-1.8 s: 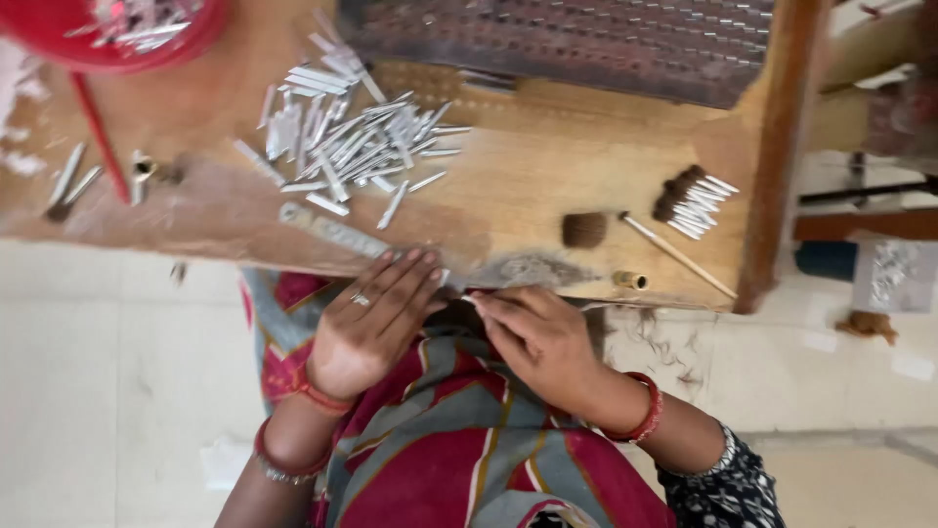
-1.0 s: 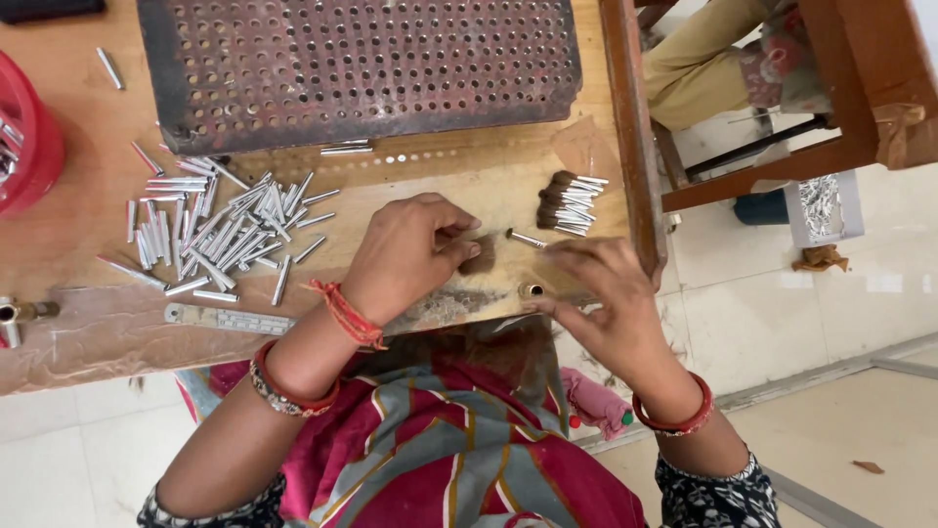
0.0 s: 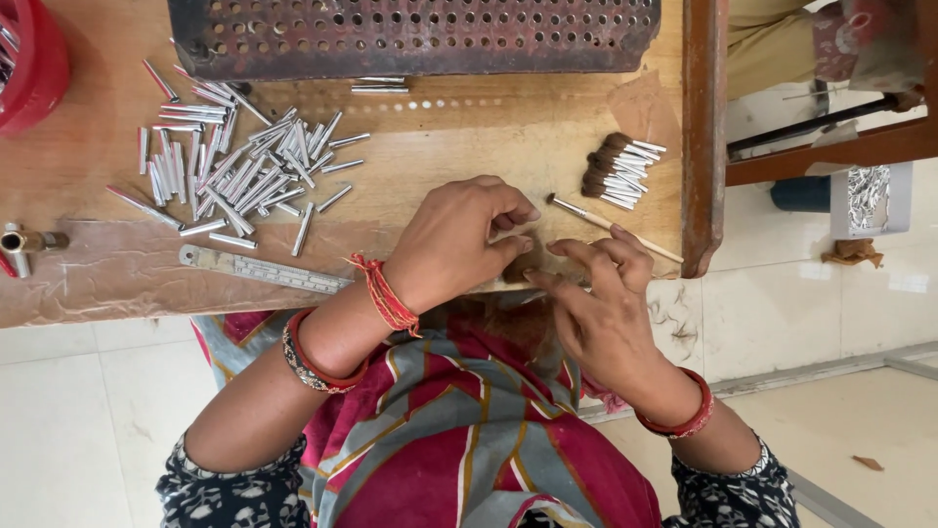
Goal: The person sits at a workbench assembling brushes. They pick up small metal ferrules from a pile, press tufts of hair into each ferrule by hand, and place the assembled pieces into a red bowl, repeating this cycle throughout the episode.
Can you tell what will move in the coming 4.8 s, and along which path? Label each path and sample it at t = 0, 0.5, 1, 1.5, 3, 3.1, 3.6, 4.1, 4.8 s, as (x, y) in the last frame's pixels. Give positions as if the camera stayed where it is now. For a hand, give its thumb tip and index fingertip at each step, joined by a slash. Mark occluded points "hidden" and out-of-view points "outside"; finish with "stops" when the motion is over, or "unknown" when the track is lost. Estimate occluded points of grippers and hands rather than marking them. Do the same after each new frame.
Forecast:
flat bundle of brown hair: (522, 258) (525, 246) (521, 225) (508, 221) (520, 210) (522, 208) (513, 201) stops
small tuft of hair: hidden (527, 277) (518, 277) (508, 286) (519, 270) (519, 274) (515, 282) (534, 300) (590, 273)
left hand: (525, 243)/(523, 218) (517, 261)/(523, 231) (513, 237)/(522, 204) (460, 266)/(449, 243) (514, 229)/(513, 196) (514, 228)/(517, 197) (494, 274)/(487, 257) (522, 309)/(523, 301) (557, 276)/(551, 261)
right hand: (564, 297)/(534, 277) (537, 288)/(535, 279) (534, 290)/(531, 274) (534, 303)/(520, 277) (543, 287)/(534, 276) (541, 288)/(535, 272) (544, 301)/(535, 275) (547, 319)/(548, 301) (610, 280)/(610, 269)

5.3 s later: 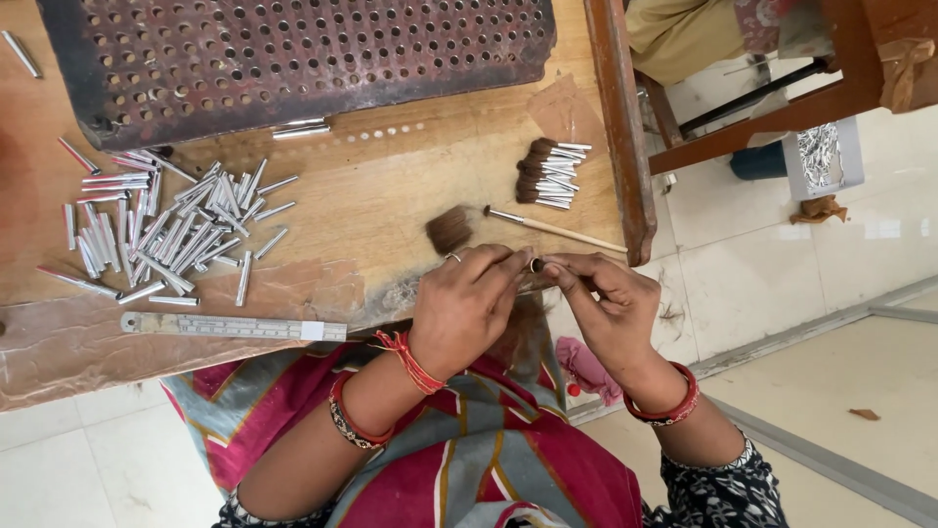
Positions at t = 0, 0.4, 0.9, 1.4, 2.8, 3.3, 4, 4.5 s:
small brass cup: (535, 265) (528, 271) (522, 280) (515, 271) stops
small tuft of hair: (539, 265) (530, 269) (525, 278) (518, 269) (524, 304) (508, 317) (499, 330) (478, 321)
left hand: (513, 283)/(526, 254) (508, 285)/(522, 258) (505, 295)/(515, 247) (513, 298)/(501, 256) (505, 311)/(522, 302) (500, 327)/(508, 331) (497, 339)/(501, 336) (273, 243)/(261, 242)
right hand: (555, 269)/(553, 258) (537, 283)/(541, 249) (528, 301)/(539, 259) (527, 286)/(527, 261) (540, 303)/(537, 295) (533, 321)/(528, 312) (516, 346)/(505, 326) (508, 330)/(498, 318)

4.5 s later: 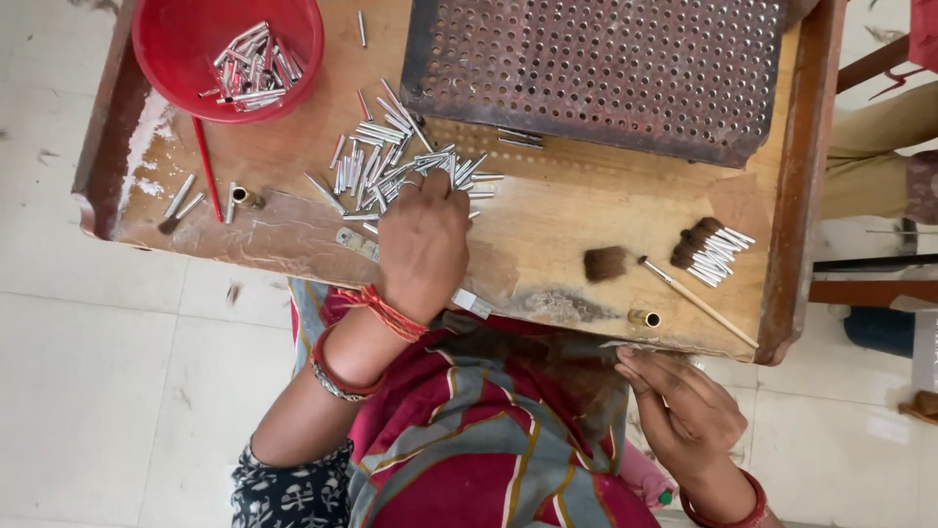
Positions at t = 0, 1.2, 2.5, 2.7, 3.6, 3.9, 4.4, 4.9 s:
wooden-handled brush: (698, 302) (698, 302) (698, 302) (698, 302) (698, 302) (690, 302) (663, 349) (700, 319)
small tuft of hair: (610, 345) (629, 360) (633, 368) (634, 368) (635, 345) hidden hidden hidden
silver metal ferrule: hidden (617, 356) (618, 358) (621, 357) (614, 330) (599, 297) (606, 302) (607, 296)
left hand: (465, 220)/(458, 216) (600, 339)/(601, 332) (600, 351)/(600, 337) (599, 349)/(600, 337) (606, 338)/(605, 324) (597, 303)/(598, 293) (602, 310)/(601, 296) (600, 308)/(609, 288)
right hand: (633, 364)/(633, 348) (635, 367)/(643, 348) (640, 382)/(646, 354) (642, 379)/(649, 350) (641, 342)/(654, 322) (686, 311)/(692, 293) (659, 359)/(664, 341) (692, 324)/(696, 308)

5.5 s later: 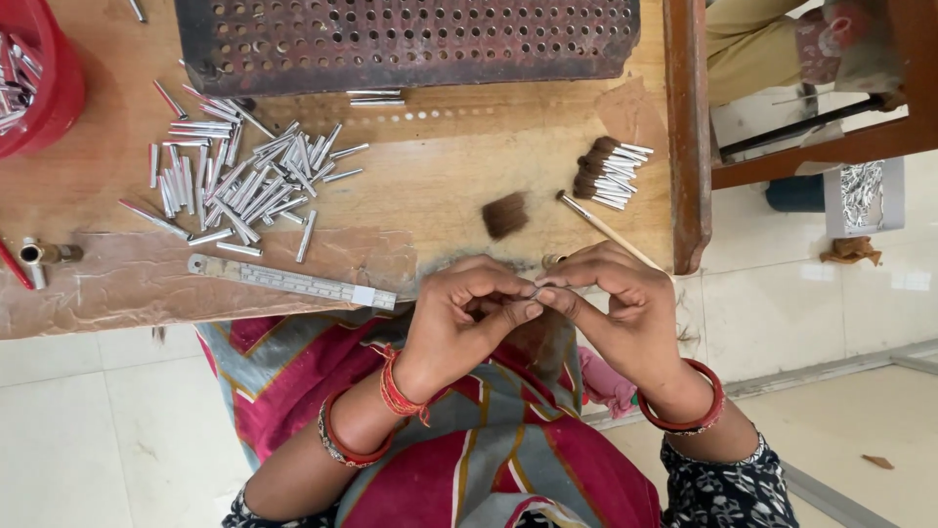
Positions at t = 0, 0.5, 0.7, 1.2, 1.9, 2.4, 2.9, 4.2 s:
steel ruler: (292, 282) (292, 282) (292, 282) (275, 293) (292, 281) stops
flat bundle of brown hair: (506, 216) (506, 216) (506, 216) (506, 216) (506, 216) (506, 216) (516, 224) (527, 248)
small tuft of hair: hidden hidden (519, 305) (432, 317) (396, 307) hidden hidden hidden
silver metal ferrule: (535, 289) (534, 291) (531, 301) (451, 320) (411, 311) (602, 196) (616, 212) hidden
left hand: (531, 308)/(531, 293) (530, 312)/(525, 287) (519, 321)/(500, 301) (360, 325)/(348, 300) (361, 329)/(354, 296) (408, 289)/(398, 268) (513, 222)/(515, 201) (517, 260)/(525, 230)
right hand: (545, 298)/(549, 284) (542, 301)/(547, 285) (534, 313)/(541, 304) (469, 329)/(459, 311) (430, 322)/(414, 308) (614, 219)/(608, 195) (567, 292)/(578, 256) (541, 289)/(538, 279)

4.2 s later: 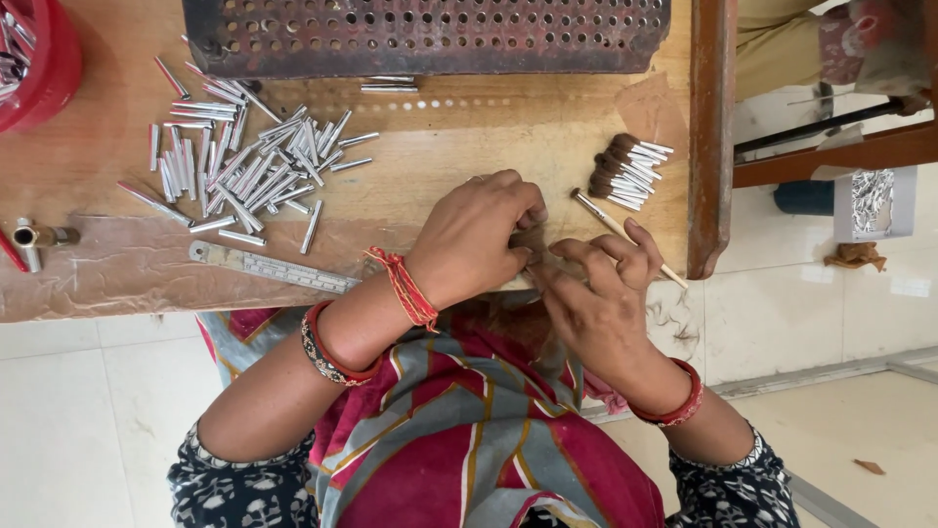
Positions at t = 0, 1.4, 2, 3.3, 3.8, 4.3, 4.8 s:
flat bundle of brown hair: (529, 239) (512, 213) stops
small tuft of hair: (533, 265) (516, 299) (546, 307) (585, 260) (582, 267) (573, 258) (570, 254)
left hand: (518, 251)/(528, 221) (512, 318)/(508, 295) (547, 319)/(545, 323) (559, 275)/(577, 247) (559, 281)/(581, 229) (572, 281)/(560, 244) (556, 268)/(554, 247)
right hand: (542, 282)/(539, 272) (538, 311)/(537, 301) (555, 333)/(559, 310) (584, 280)/(601, 240) (577, 284)/(595, 249) (579, 274)/(583, 247) (574, 280)/(582, 248)

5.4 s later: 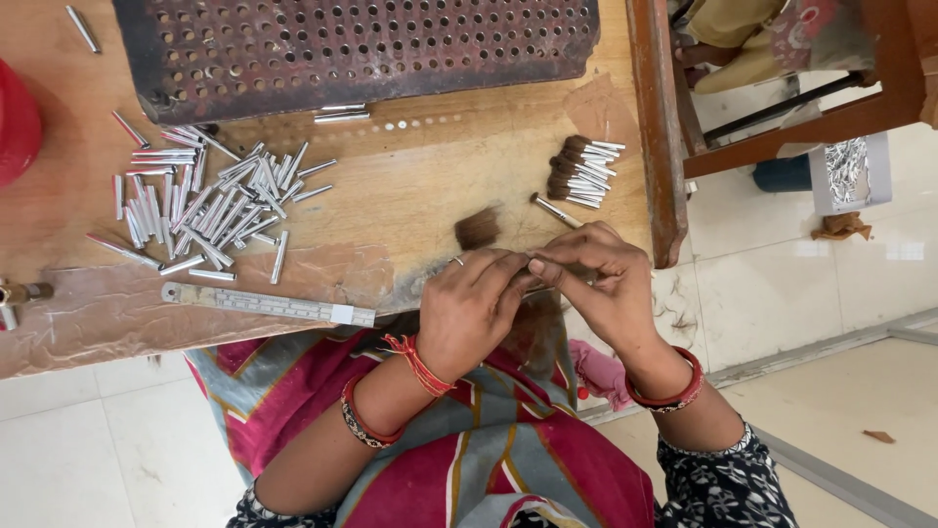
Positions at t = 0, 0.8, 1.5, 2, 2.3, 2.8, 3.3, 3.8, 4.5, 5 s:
small tuft of hair: (532, 263) (528, 311) (514, 331) (506, 312) (503, 312) (517, 328) (522, 337) (516, 320) (525, 322) (531, 330)
left hand: (520, 284)/(521, 259) (519, 319)/(527, 328) (512, 342)/(518, 341) (367, 244)/(367, 244) (301, 219)/(297, 199) (480, 311)/(483, 299) (491, 320)/(494, 310) (485, 305)/(482, 294) (490, 316)/(483, 301) (494, 320)/(492, 307)
right hand: (539, 270)/(538, 256) (550, 322)/(545, 310) (529, 349)/(521, 326) (533, 326)/(523, 313) (527, 327)/(520, 312) (543, 338)/(534, 326) (535, 337)/(531, 322) (527, 326)/(517, 305) (529, 346)/(536, 289) (534, 337)/(528, 312)

